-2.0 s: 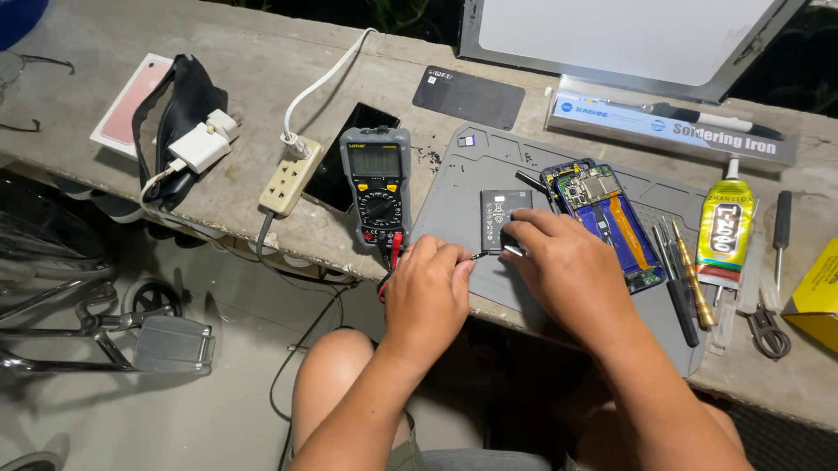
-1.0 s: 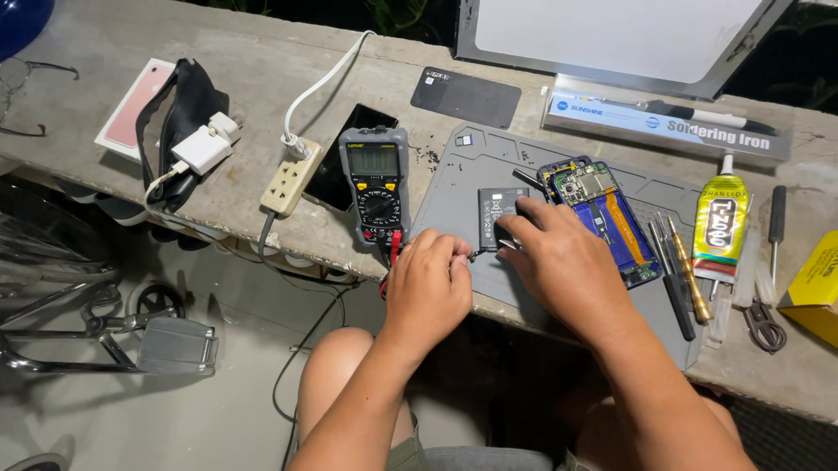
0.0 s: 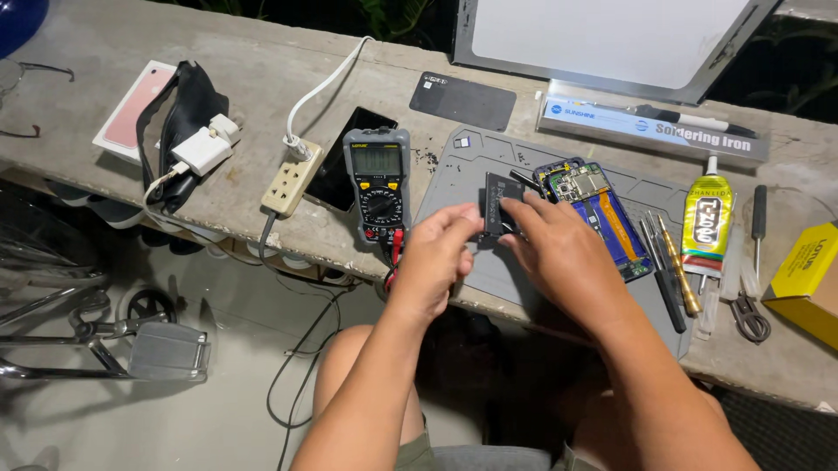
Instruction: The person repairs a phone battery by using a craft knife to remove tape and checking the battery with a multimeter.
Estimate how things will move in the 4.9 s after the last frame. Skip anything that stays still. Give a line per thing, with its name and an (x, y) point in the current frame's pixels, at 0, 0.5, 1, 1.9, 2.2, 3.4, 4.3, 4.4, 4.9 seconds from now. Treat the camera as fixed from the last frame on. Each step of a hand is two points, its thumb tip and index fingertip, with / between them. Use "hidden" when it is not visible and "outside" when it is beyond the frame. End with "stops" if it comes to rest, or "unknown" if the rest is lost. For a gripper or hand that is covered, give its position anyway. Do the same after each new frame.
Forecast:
black phone battery: (501, 207) (509, 205) (501, 262) (493, 258) (491, 257) (483, 268) stops
silver craft knife: (568, 236) (608, 231) (545, 267) (506, 270) (509, 265) (523, 243) (518, 233) stops
left hand: (471, 214)/(470, 205) (477, 225)/(484, 214) (475, 258)/(489, 263) (443, 250)/(450, 245) (444, 256)/(449, 241) (446, 242)/(447, 245) stops
right hand: (508, 239)/(507, 203) (552, 209)/(564, 179) (520, 273)/(508, 256) (488, 290)/(499, 243) (488, 291)/(501, 241) (490, 243)/(473, 234) (482, 240)/(472, 244) stops

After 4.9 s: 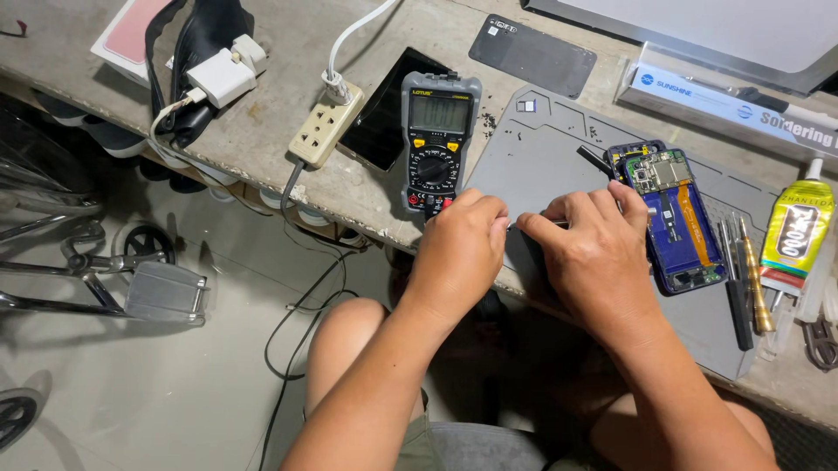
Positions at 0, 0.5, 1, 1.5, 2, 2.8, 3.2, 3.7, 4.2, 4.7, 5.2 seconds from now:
black phone battery: (537, 260) (534, 258) (533, 260) (535, 260) (535, 261) (556, 273) (563, 284) (571, 288) stops
silver craft knife: (585, 221) (589, 221) (589, 221) (590, 218) (590, 215) (566, 250) (582, 255) (599, 253) (616, 249) (680, 261) (670, 270)
left hand: (502, 221)/(501, 222) (502, 221)/(502, 221) (503, 221)/(502, 222) (502, 222)/(502, 222) (503, 221)/(502, 222) (508, 225)/(508, 221) (530, 225)/(530, 223) (535, 221)/(524, 225) (576, 233)/(581, 234) (604, 226)/(601, 230) (600, 225)/(602, 228)
right hand: (547, 218)/(529, 226) (545, 215)/(532, 226) (545, 216)/(529, 227) (543, 215)/(527, 226) (542, 213)/(531, 226) (551, 271)/(563, 239) (570, 271)/(586, 243) (602, 263)/(588, 244) (614, 259)/(604, 244) (629, 254)/(646, 235) (610, 250)/(620, 240)

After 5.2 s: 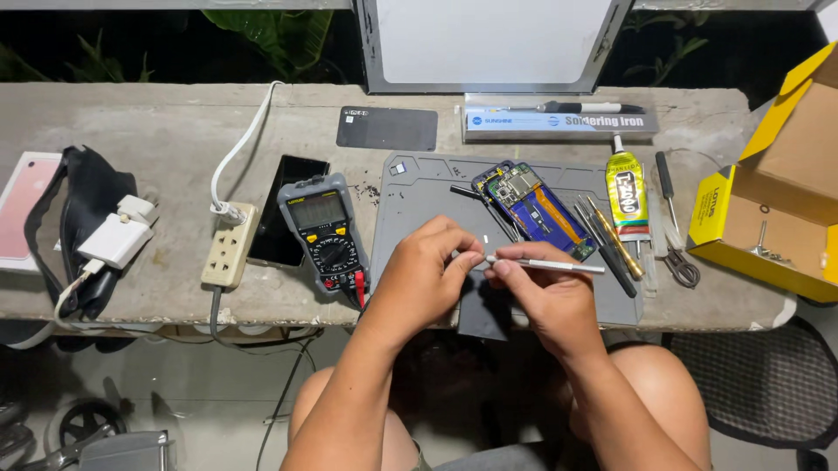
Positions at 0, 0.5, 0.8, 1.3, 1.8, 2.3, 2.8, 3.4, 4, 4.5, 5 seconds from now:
black phone battery: (486, 304) (486, 304) (486, 304) (483, 304) (509, 292) (502, 291) (497, 295) stops
silver craft knife: (541, 264) (546, 293) (533, 292) (542, 304) (577, 300) (547, 284) (534, 279) stops
left hand: (477, 250)/(479, 252) (444, 265)/(443, 267) (450, 262)/(455, 257) (457, 364)/(473, 265) (482, 342)/(485, 263) (463, 246)/(464, 238) (463, 247)/(454, 243) stops
right hand: (496, 264)/(500, 254) (501, 284)/(507, 274) (490, 284)/(495, 274) (506, 284)/(509, 282) (530, 279)/(535, 276) (502, 272)/(508, 263) (496, 268)/(501, 265) stops

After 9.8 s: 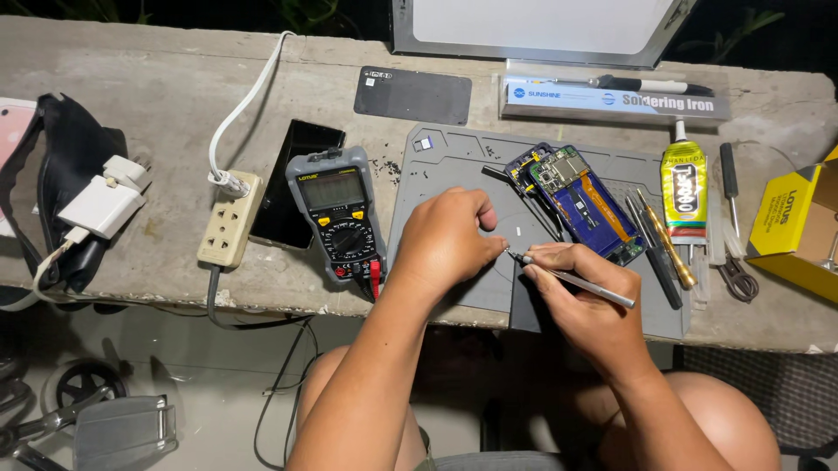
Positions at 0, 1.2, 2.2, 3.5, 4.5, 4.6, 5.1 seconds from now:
black phone battery: (533, 297) (530, 296) (530, 297) (539, 298) (549, 301) (547, 302) (537, 302)

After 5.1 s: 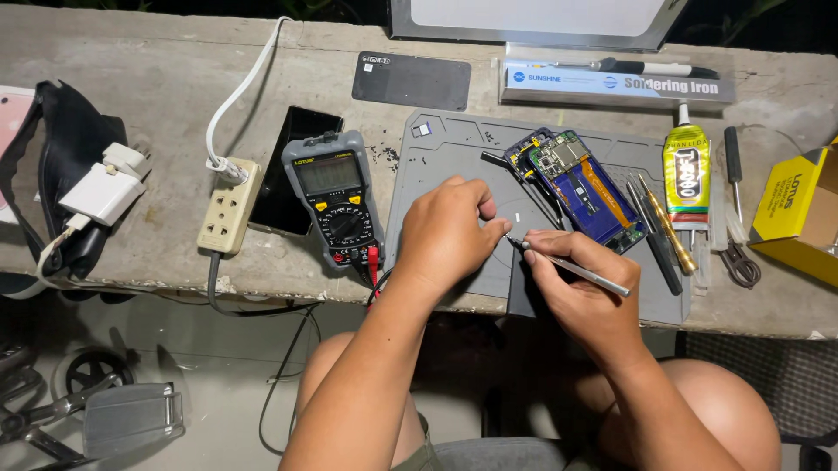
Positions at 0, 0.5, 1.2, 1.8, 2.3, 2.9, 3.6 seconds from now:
black phone battery: (530, 281) (531, 282) (529, 283) (531, 283) (543, 291) (557, 301) (557, 301)
silver craft knife: (568, 266) (568, 266) (568, 266) (568, 263) (575, 263) (589, 264) (540, 255)
right hand: (530, 251)/(531, 248) (531, 250)/(532, 248) (530, 250)/(531, 247) (531, 249)/(531, 246) (530, 249)/(533, 247) (546, 245)/(549, 238) (519, 264)/(513, 238)

